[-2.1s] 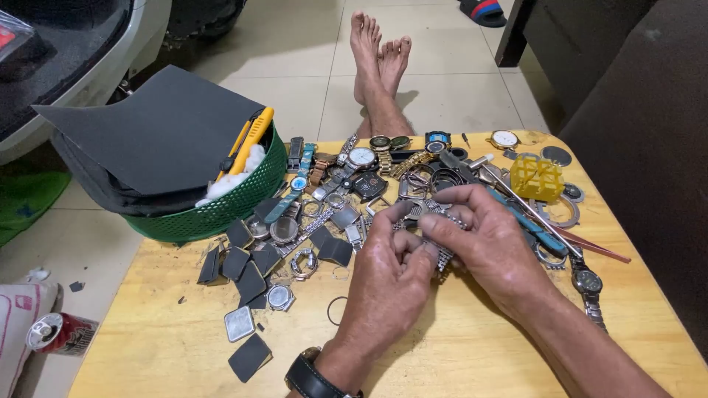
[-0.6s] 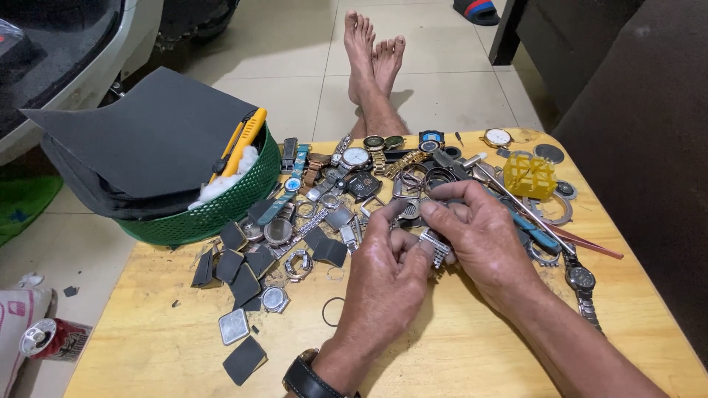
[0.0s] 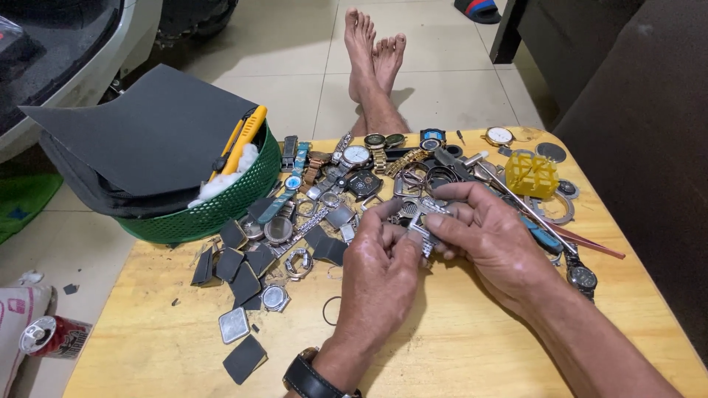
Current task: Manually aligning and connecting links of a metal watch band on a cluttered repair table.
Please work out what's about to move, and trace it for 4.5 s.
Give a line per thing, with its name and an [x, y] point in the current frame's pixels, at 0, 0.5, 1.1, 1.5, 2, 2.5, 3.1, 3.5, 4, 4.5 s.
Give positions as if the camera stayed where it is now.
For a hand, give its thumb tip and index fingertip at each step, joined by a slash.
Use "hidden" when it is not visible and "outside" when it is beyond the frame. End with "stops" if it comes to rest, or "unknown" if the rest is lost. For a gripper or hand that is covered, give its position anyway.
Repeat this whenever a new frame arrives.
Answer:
silver square watch case with metal link band: [421, 229] [436, 246] [428, 241] [423, 227] [414, 215] [425, 228] [420, 222] [431, 229] [433, 232] [441, 229]
small dark sandpaper piece: [426, 228] [421, 232] [430, 216] [436, 206] [437, 204] [437, 202] [437, 200] [438, 199] [441, 199] [444, 216]
left hand: [416, 240]/[399, 200] [427, 250]/[404, 198] [421, 249]/[386, 190] [414, 240]/[386, 194] [408, 228]/[407, 210] [414, 224]/[419, 229] [413, 232]/[410, 210] [419, 236]/[417, 214] [420, 237]/[420, 214] [433, 235]/[417, 204]
right hand: [436, 225]/[434, 193] [426, 220]/[429, 193] [421, 222]/[421, 200] [438, 213]/[436, 191] [432, 217]/[430, 195] [433, 212]/[430, 198] [431, 225]/[435, 194] [438, 208]/[443, 188] [441, 206]/[445, 192] [451, 204]/[449, 193]

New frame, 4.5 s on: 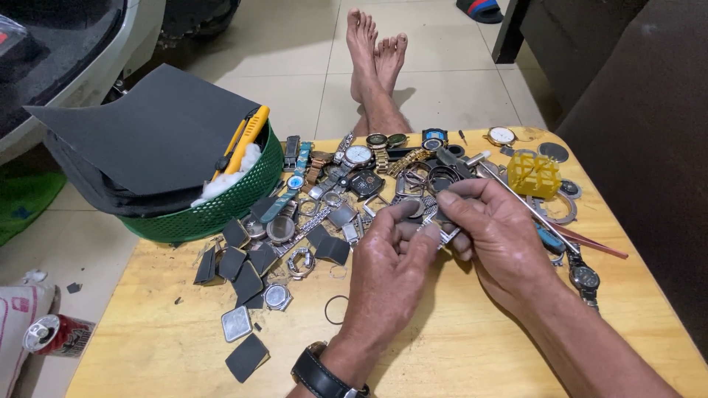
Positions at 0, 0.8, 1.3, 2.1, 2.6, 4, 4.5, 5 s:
silver square watch case with metal link band: [440, 228] [433, 217] [427, 231] [434, 238] [439, 235] [437, 242] [435, 235] [438, 240]
small dark sandpaper piece: [444, 214] [443, 214] [431, 219] [430, 222] [431, 218] [428, 223] stops
left hand: [432, 233]/[416, 203] [436, 238]/[411, 200] [408, 237]/[402, 204] [421, 233]/[395, 191] [426, 237]/[402, 195] [429, 239]/[415, 201] [424, 239]/[409, 199] [429, 241]/[408, 199]
right hand: [451, 203]/[449, 191] [449, 203]/[443, 193] [438, 208]/[438, 204] [436, 209]/[435, 192] [435, 206]/[437, 191] [429, 211]/[419, 199] [435, 218]/[431, 196] [428, 218]/[427, 195]

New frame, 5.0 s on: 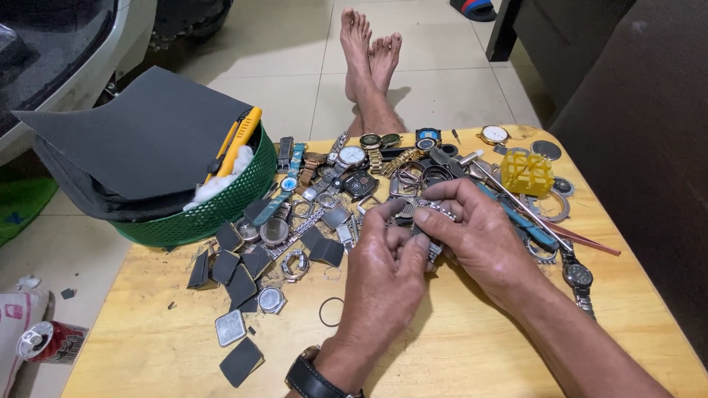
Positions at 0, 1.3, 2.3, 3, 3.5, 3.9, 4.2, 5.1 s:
silver square watch case with metal link band: [433, 241] [419, 234] [427, 239] [429, 239] [422, 236] [424, 238] [420, 235] [427, 242]
left hand: [423, 243]/[402, 201] [426, 245]/[394, 197] [431, 254]/[403, 198] [430, 253]/[397, 196] [425, 249]/[393, 194] [417, 241]/[405, 197] [412, 237]/[394, 195] [409, 235]/[397, 202]

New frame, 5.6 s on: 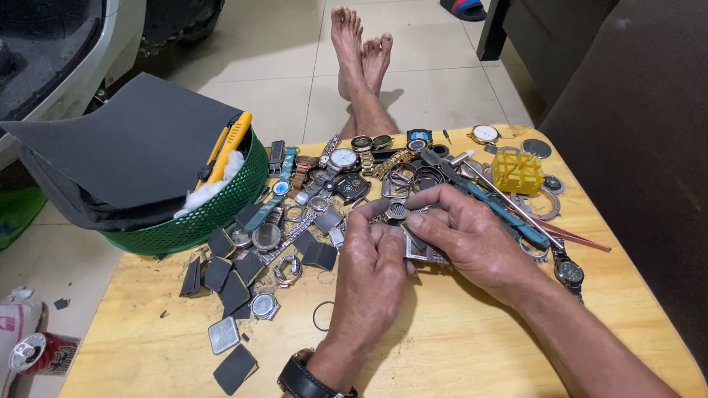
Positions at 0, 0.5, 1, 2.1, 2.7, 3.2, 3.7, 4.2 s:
silver square watch case with metal link band: [421, 247] [426, 246] [429, 250] [432, 243] [417, 230] [427, 242] stops
left hand: [394, 232]/[387, 201] [402, 237]/[384, 202] [406, 246]/[378, 201] [419, 243]/[376, 191] [404, 234]/[369, 193] [403, 231]/[372, 194] [411, 240]/[373, 192] [405, 237]/[381, 198]
right hand: [414, 225]/[405, 205] [418, 221]/[412, 204] [417, 219]/[410, 205] [415, 212]/[414, 200] [424, 223]/[419, 193] [423, 213]/[419, 200] [420, 213]/[417, 200] [424, 211]/[427, 192]

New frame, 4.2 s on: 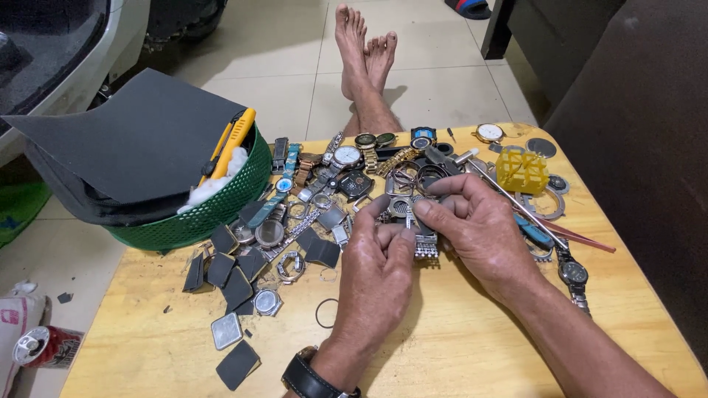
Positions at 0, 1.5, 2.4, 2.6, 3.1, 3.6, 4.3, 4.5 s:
left hand: [407, 235]/[383, 196] [415, 244]/[395, 199] [409, 235]/[389, 192] [415, 242]/[398, 197] [411, 240]/[390, 197] [417, 243]/[403, 201] [420, 244]/[400, 200] [416, 243]/[396, 198]
right hand: [427, 209]/[429, 190] [424, 212]/[429, 190] [426, 214]/[429, 196] [415, 218]/[419, 204] [426, 217]/[426, 194] [430, 211]/[431, 194] [426, 206]/[429, 196] [425, 213]/[426, 198]

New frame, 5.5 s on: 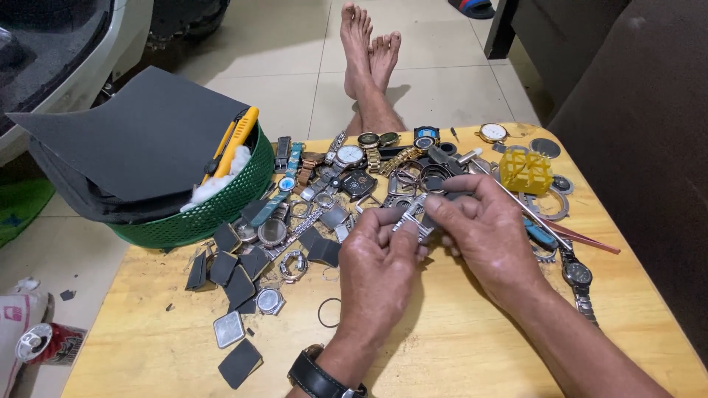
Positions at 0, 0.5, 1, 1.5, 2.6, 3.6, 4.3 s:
silver square watch case with metal link band: [415, 219] [417, 217] [421, 230] [433, 225] [425, 233] stops
small dark sandpaper piece: [433, 213] [429, 212] [427, 221] [436, 213] [426, 223] [419, 229] [430, 219]
left hand: [412, 232]/[408, 216] [409, 225]/[406, 212] [407, 226]/[415, 215] [423, 225]/[404, 197] [421, 240]/[399, 196] [426, 251]/[391, 193] [421, 238]/[389, 195]
right hand: [435, 207]/[442, 185] [431, 204]/[441, 185] [429, 210]/[438, 187] [442, 200]/[439, 189] [426, 213]/[424, 206] [419, 216]/[431, 196] [432, 206]/[441, 189]

